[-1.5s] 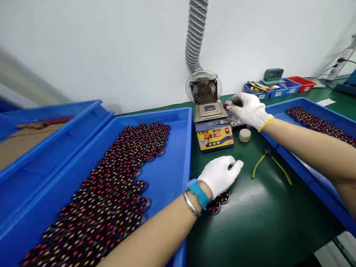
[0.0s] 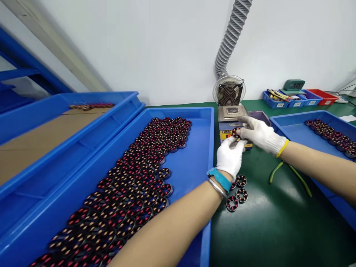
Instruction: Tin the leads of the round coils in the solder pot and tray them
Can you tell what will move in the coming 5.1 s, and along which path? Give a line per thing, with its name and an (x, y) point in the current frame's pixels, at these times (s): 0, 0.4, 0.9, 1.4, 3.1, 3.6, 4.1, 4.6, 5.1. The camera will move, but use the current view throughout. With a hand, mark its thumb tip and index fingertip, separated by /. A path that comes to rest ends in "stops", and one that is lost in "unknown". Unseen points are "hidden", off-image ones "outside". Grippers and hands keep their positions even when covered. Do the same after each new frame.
round black coil with copper windings: (237, 133) (243, 124) (244, 101) (242, 102) outside hidden hidden hidden hidden
round black coil with copper windings: (241, 181) (241, 181) hidden hidden hidden (255, 155) (255, 155) (252, 150) (260, 152)
left hand: (245, 139)/(242, 136) (251, 144)/(246, 145) (260, 196)/(247, 174) (259, 192)/(248, 177) unknown
right hand: (238, 132)/(239, 120) (242, 121)/(241, 121) (239, 105)/(241, 102) (238, 107)/(239, 104) outside (259, 168)/(253, 148) (261, 154)/(255, 139) (259, 160)/(258, 154) (262, 157)/(258, 150)

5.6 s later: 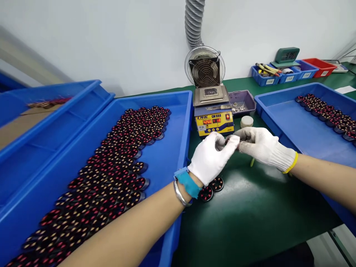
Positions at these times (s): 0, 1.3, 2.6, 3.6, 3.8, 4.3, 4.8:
round black coil with copper windings: (231, 139) (235, 134) (238, 115) (210, 80) (211, 78) (207, 111) (217, 118)
left hand: (234, 138)/(225, 148) (232, 151)/(231, 141) (235, 151)/(224, 159) (240, 159)/(234, 167) (239, 157)/(235, 163) (216, 124)/(211, 118) (216, 128)/(215, 121)
right hand: (236, 145)/(232, 141) (238, 133)/(237, 133) (241, 117)/(239, 112) (212, 85)/(213, 81) (211, 82)/(213, 78) (206, 109)/(210, 104) (212, 116)/(215, 114)

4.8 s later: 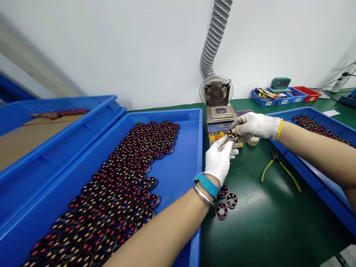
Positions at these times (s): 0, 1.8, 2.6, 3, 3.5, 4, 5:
round black coil with copper windings: (233, 134) hidden (239, 102) (315, 138) outside hidden hidden
round black coil with copper windings: (231, 200) (231, 200) (231, 200) (233, 193) (234, 185) (238, 177) (246, 160)
left hand: (232, 142)/(230, 137) (246, 154)/(245, 150) (252, 161)/(246, 157) (257, 208)/(244, 171) (245, 190)/(238, 179) (264, 179)/(251, 165) (253, 165)/(245, 158)

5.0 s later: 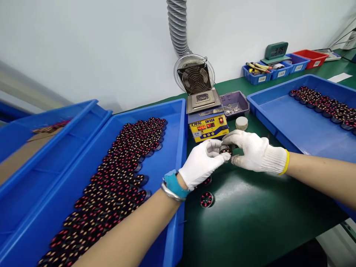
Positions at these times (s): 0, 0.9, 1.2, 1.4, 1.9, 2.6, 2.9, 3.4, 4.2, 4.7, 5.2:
round black coil with copper windings: (225, 151) (220, 144) (218, 141) (215, 141) (222, 148) (226, 148) (229, 142) (230, 140) (227, 144) (225, 113) (195, 78)
left hand: (231, 156)/(226, 147) (226, 146)/(222, 141) (221, 142)/(215, 138) (221, 141)/(215, 135) (229, 152)/(219, 146) (227, 154)/(229, 143) (219, 146)/(218, 154) (220, 145)/(218, 158) (222, 146)/(221, 155) (234, 164)/(223, 173) (236, 162)/(234, 164)
right hand: (231, 157)/(223, 144) (226, 161)/(216, 150) (226, 161)/(220, 153) (226, 158)/(230, 156) (228, 155)/(221, 143) (234, 152)/(228, 144) (234, 144)/(231, 139) (231, 140)/(232, 139) (227, 147)/(226, 142) (227, 114)/(227, 111) (201, 84)/(203, 80)

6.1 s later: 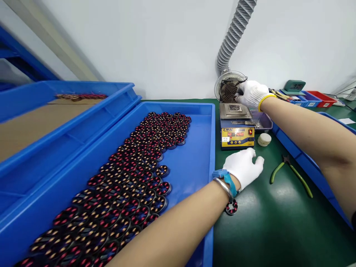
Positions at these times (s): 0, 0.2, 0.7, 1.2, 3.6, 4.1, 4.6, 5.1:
round black coil with copper windings: (239, 94) (237, 111) (244, 127) (239, 101) hidden hidden hidden hidden
round black coil with red windings: (231, 207) (231, 207) (231, 207) (231, 207) (231, 207) (252, 176) (261, 158) (262, 159)
left hand: (262, 159)/(255, 159) (251, 141)/(244, 137) (246, 140)/(243, 136) (258, 155)/(255, 157) (240, 200)/(236, 165) (260, 181)/(253, 175) (259, 155)/(259, 148) (266, 168)/(258, 153)
right hand: (237, 99)/(240, 97) (238, 110)/(239, 106) (244, 126)/(241, 124) (239, 103)/(239, 102) (309, 211)/(297, 189) (260, 169)/(253, 159) (257, 168)/(256, 149) (264, 159)/(257, 145)

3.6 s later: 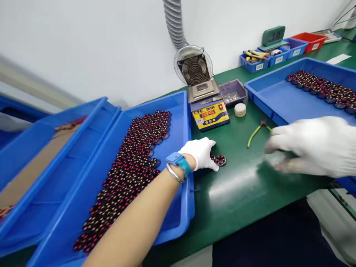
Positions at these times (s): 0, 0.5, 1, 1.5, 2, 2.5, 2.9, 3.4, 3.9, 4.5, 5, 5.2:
round black coil with red windings: (220, 160) (225, 149) (222, 132) (224, 133) (222, 135) (220, 132) (227, 130) (227, 128) (228, 124) (226, 125) (217, 93) (203, 76)
left hand: (219, 171)/(215, 144) (233, 151)/(229, 148) (219, 129)/(223, 122) (230, 139)/(226, 126) (227, 139)/(223, 125) (224, 137)/(220, 124) (225, 137)/(224, 124) (231, 139)/(220, 138) (215, 125)/(215, 130) (225, 126)/(223, 137) (224, 125)/(222, 137) (231, 133)/(223, 144)
right hand: (270, 166)/(261, 150) (230, 141)/(225, 133) (222, 141)/(222, 123) (231, 131)/(223, 120) (227, 132)/(221, 123) (228, 120)/(225, 120) (229, 131)/(222, 121) (231, 127)/(224, 118) (230, 125)/(226, 117) (228, 126)/(224, 117) (218, 93)/(216, 86) (203, 76)/(204, 68)

